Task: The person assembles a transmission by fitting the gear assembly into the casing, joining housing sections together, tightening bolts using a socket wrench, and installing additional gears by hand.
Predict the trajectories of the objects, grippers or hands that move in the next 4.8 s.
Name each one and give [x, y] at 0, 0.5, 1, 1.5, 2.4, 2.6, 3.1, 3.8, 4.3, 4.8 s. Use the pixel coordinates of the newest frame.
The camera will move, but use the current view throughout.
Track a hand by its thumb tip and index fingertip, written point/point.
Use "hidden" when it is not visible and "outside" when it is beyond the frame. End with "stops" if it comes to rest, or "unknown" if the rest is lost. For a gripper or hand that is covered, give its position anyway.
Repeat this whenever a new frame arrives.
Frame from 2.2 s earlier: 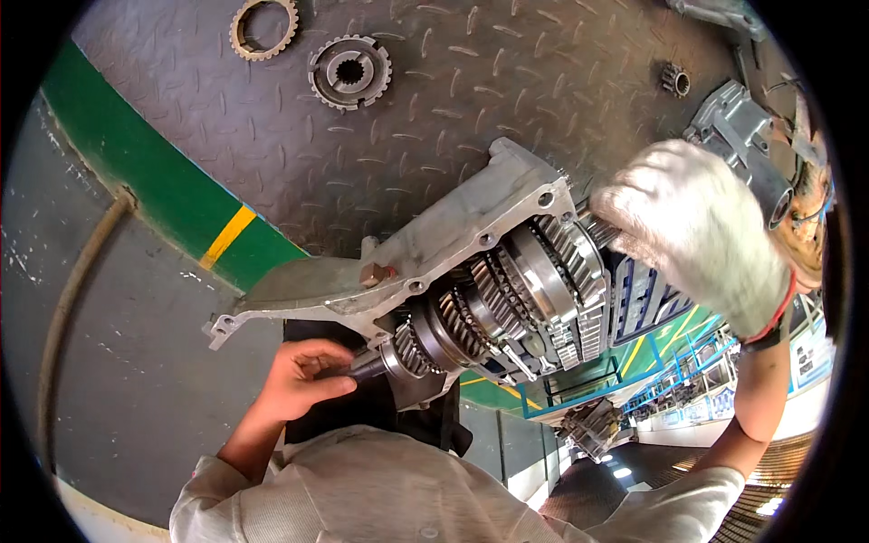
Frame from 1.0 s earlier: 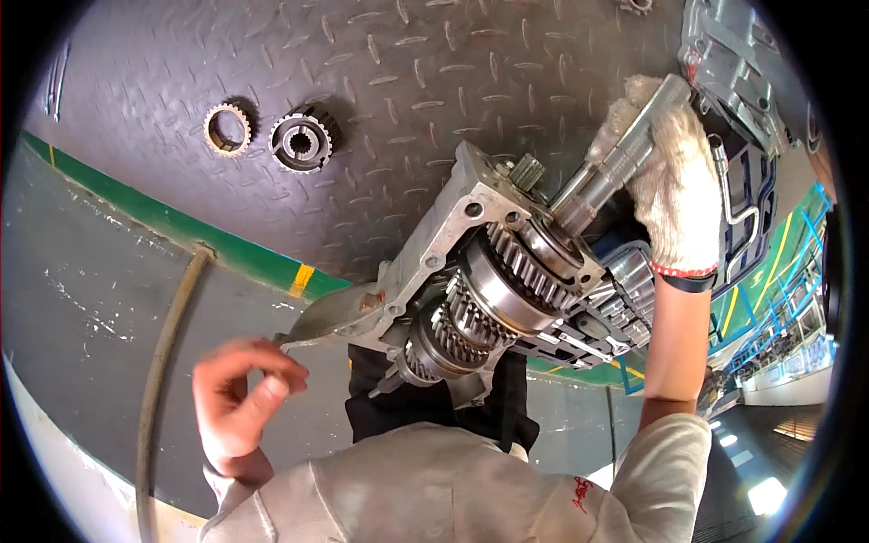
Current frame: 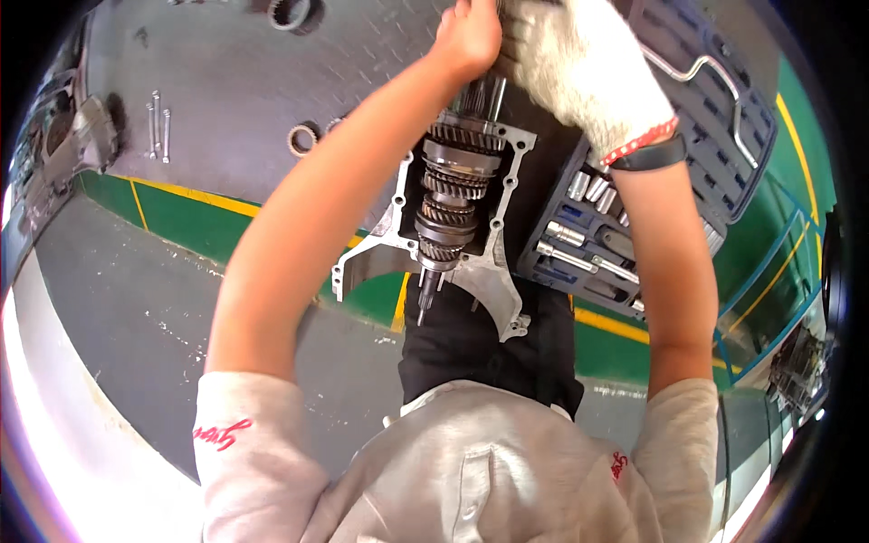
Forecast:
brass synchronizer ring: [301, 140] [301, 140] [301, 140] [301, 140] [301, 140] [301, 140] [301, 140] [301, 140] [323, 136] [221, 81]
toothed steel synchronizer hub: [334, 128] [334, 128] [334, 128] [334, 128] [334, 128] [334, 128] [334, 128] [334, 128] [318, 58] [307, 0]
left hand: outside [322, 259]/[330, 255] [369, 317]/[384, 306] [366, 351]/[382, 341] [281, 305]/[293, 300] [275, 280]/[286, 279] [210, 242]/[226, 237] [252, 196]/[247, 171] [331, 152]/[331, 138] [244, 92]/[237, 85]
right hand: outside/[521, 18] [645, 182]/[624, 183] [601, 329]/[594, 329] [519, 346]/[509, 328] [425, 283]/[414, 271] [398, 334]/[386, 308] [341, 364]/[344, 334] [330, 145]/[366, 101] [364, 141]/[372, 111] [297, 16]/outside

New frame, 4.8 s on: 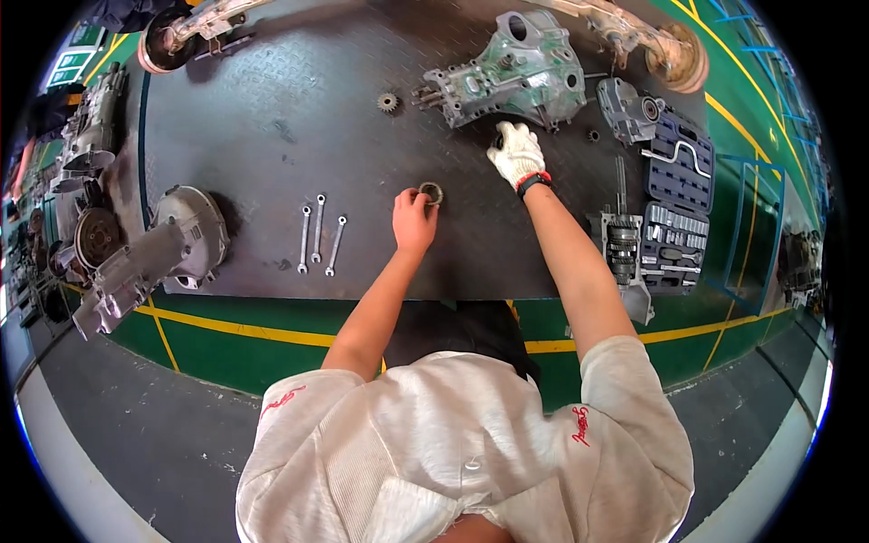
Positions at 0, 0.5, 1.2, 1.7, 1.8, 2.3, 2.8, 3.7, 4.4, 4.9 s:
silver lower transmission casing half: [623, 271] [623, 271] [623, 271] [607, 253] [605, 249] [610, 251] [583, 269] [592, 253] [598, 257] [599, 261]
steel shaft with gear cluster: [622, 248] [622, 248] [622, 248] [609, 235] [607, 232] [612, 231] [584, 251] [576, 238] [596, 244] [592, 244]
brass synchronizer ring: [429, 194] [389, 174] [365, 134] stops
toothed steel synchronizer hub: [500, 140] [458, 130] [395, 120] stops
steel synchronizer sleeve ring: [498, 141] [458, 132] [396, 122] stops
left hand: [436, 207]/[429, 201] [396, 186]/[387, 183] [422, 224]/[411, 208] [560, 284]/[541, 268] [552, 287]/[542, 268] [561, 290]/[555, 273] [534, 315]/[530, 297] [599, 317]/[582, 299] [515, 215]/[512, 208] [508, 193]/[509, 198]
right hand: [494, 151]/[503, 128] [443, 167]/[455, 143] [464, 252]/[472, 230] [639, 300]/[643, 289] [635, 292]/[638, 283] [630, 280]/[638, 279] [612, 296]/[618, 293] [631, 230]/[641, 219] [646, 233]/[646, 219] [523, 206]/[519, 178]

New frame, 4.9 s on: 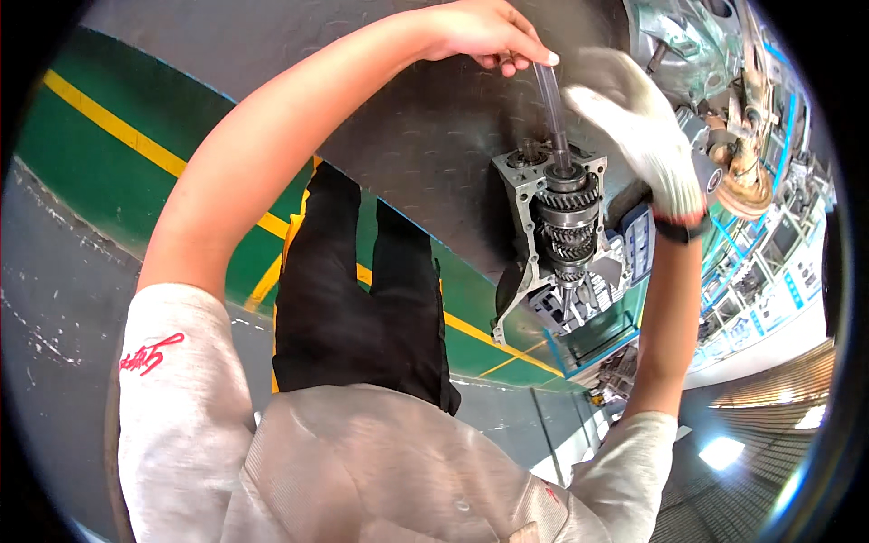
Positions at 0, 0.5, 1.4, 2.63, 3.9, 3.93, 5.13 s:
steel shaft with gear cluster: [569, 224] [568, 226] [569, 223] [533, 210] [552, 206] [552, 207] [567, 221]
left hand: [550, 63]/[533, 72] [479, 100]/[468, 108] [510, 25]/[595, 64] [474, 22]/[533, 41] outside/[479, 26] outside/[477, 26] [448, 9]/[499, 74]
right hand: [575, 95]/[587, 65] [546, 88]/[530, 68] [547, 37]/[555, 58] [529, 39]/[537, 41] [513, 32]/[554, 56] [506, 34]/[551, 56] [530, 38]/[572, 78]

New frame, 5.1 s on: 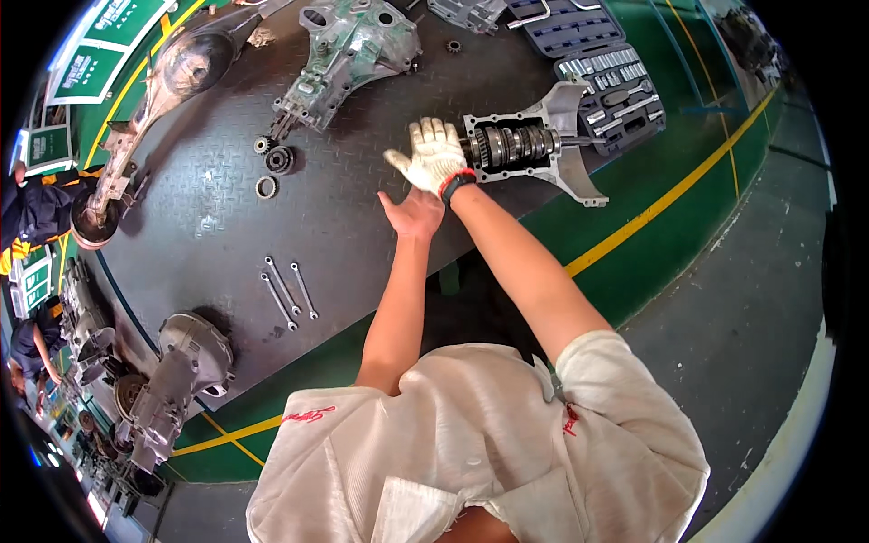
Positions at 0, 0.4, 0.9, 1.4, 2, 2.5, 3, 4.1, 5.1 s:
steel shaft with gear cluster: [511, 145] [511, 146] [510, 146] [510, 145] [512, 145] [423, 151] stops
green-stained upper transmission casing half: [346, 54] [346, 54] [346, 54] [346, 54] [346, 54] [346, 54] [346, 54] [330, 50] [613, 134]
left hand: [377, 190]/[420, 162] [374, 182]/[418, 155] [375, 181]/[415, 154] [371, 181]/[414, 154] [379, 180]/[429, 159] [379, 235]/[392, 239] [393, 266]/[399, 270] [266, 142]/[279, 129] [498, 111]/[506, 114]
right hand: [392, 162]/[418, 126] [391, 158]/[417, 125] [388, 162]/[418, 128] [394, 172]/[419, 137] [405, 177]/[428, 139] [544, 117]/[538, 113] [511, 43]/[504, 34] [349, 6]/[366, 13] [695, 126]/[682, 125]

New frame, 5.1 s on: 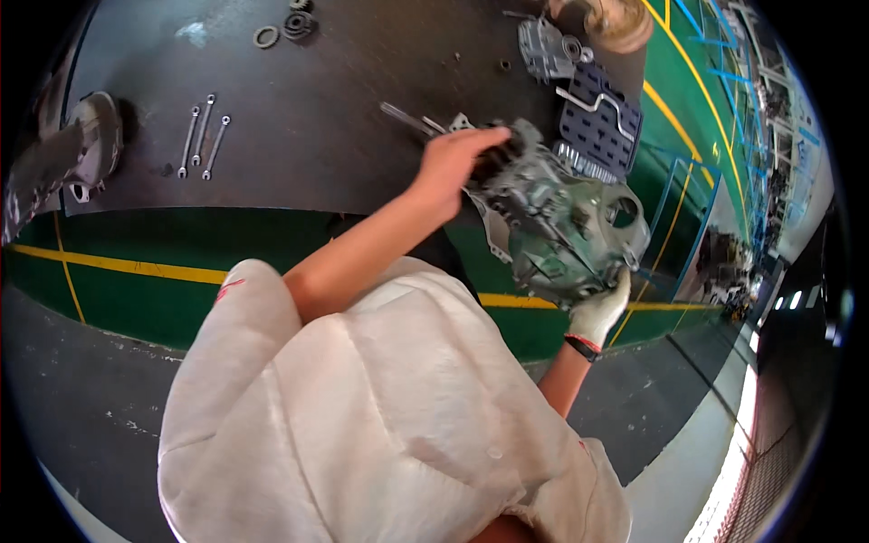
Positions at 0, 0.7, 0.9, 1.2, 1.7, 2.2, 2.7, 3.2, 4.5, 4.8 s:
green-stained upper transmission casing half: [563, 217] [529, 189] [529, 188] [535, 185] [526, 189] [547, 181] [545, 176] [541, 176] [511, 196] [524, 180]
left hand: [501, 130]/[503, 137] [426, 132]/[424, 139] [427, 128]/[425, 136] [426, 118]/[423, 126] [421, 123]/[415, 130] [488, 120]/[485, 104] [468, 127]/[467, 120] [453, 122]/[452, 115] [488, 122]/[467, 111] [492, 117]/[476, 116]
right hand: [628, 264]/[618, 255] [579, 233]/[566, 230] [576, 236]/[562, 233] [579, 237]/[565, 235] [567, 240]/[555, 238] [575, 214]/[571, 218] [575, 204]/[569, 210] [565, 202]/[565, 212] [593, 196]/[592, 197] [601, 175]/[601, 183]

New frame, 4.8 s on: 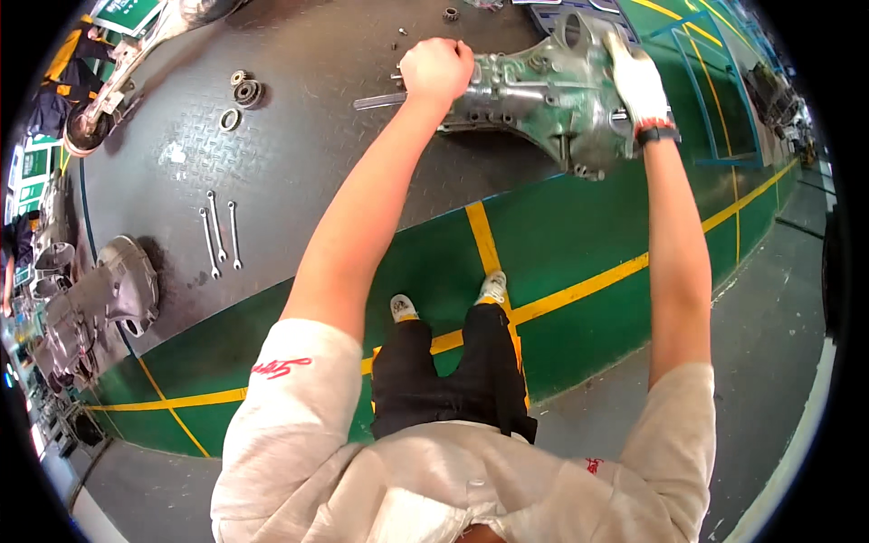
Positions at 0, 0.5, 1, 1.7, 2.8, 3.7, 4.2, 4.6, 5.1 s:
green-stained upper transmission casing half: [550, 95] [555, 99] [538, 95] [550, 97] [546, 91] [487, 88] [480, 89] [466, 87] [458, 77]
left hand: [463, 47]/[452, 60] [467, 54]/[448, 52] [401, 74]/[398, 87] [415, 70]/[414, 80] [416, 74]/[422, 92] [534, 129]/[497, 128] [527, 143]/[487, 131] [521, 146]/[488, 133] [471, 101]/[446, 94]
right hand: [608, 36]/[620, 53] [605, 38]/[618, 56] [595, 52]/[599, 60] [607, 47]/[615, 69] [624, 51]/[623, 63] [494, 100]/[445, 35] [497, 99]/[442, 15] [483, 105]/[438, 22] [492, 92]/[461, 34]

